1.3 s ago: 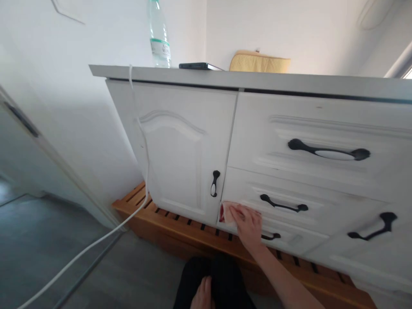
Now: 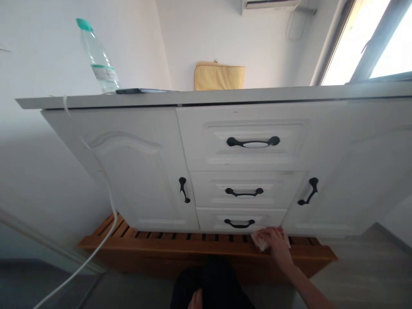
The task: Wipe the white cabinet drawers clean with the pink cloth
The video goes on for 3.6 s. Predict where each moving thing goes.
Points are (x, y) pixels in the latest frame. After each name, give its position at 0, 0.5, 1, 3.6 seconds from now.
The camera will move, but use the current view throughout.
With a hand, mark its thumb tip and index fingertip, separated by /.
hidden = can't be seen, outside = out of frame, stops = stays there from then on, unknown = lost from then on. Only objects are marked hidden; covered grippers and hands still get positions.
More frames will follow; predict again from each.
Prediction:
pink cloth: (264, 239) (269, 271) (273, 276) (287, 287)
right hand: (271, 238)/(261, 233) (268, 261)/(263, 256) (277, 277)/(273, 260) (289, 279)/(282, 272)

